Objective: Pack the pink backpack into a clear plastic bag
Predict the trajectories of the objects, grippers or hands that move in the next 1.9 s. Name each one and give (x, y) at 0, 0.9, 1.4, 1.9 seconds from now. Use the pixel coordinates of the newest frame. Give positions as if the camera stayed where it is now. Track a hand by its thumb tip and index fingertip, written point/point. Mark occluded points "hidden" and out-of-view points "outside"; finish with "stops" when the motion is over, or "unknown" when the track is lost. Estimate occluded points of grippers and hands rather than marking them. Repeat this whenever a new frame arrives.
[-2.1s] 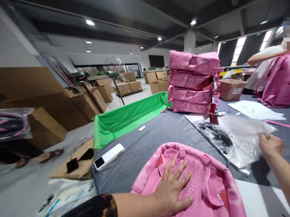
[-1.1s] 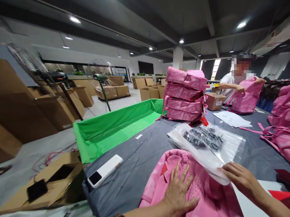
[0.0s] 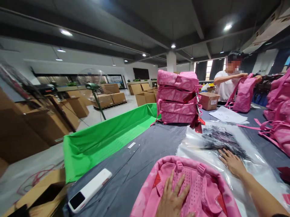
left hand: (190, 213)/(189, 183) outside/(191, 216) outside/(192, 215) outside/(193, 208)
right hand: (220, 155)/(218, 150) (217, 171)/(223, 177) (210, 164)/(214, 167) (211, 175)/(223, 176)

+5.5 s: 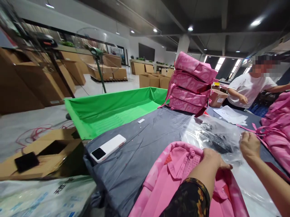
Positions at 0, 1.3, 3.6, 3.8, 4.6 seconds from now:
pink backpack: (188, 184) (188, 184) hidden hidden (175, 163)
clear plastic bag: (224, 145) (226, 159) hidden hidden (172, 182)
left hand: (234, 170)/(221, 158) (180, 143)/(188, 141) unknown

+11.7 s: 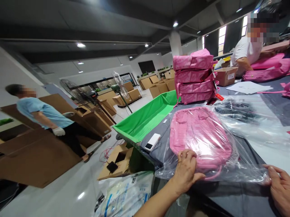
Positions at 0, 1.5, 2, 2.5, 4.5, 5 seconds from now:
clear plastic bag: (202, 146) hidden hidden (204, 143) (205, 141) (206, 140)

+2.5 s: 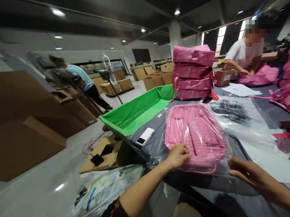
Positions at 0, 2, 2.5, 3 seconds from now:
left hand: (190, 156)/(189, 161) (176, 155)/(174, 155) stops

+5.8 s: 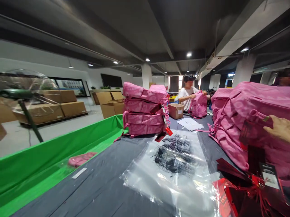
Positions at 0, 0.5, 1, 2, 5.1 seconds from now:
pink backpack with hang tags: (261, 112) (235, 151) outside outside outside

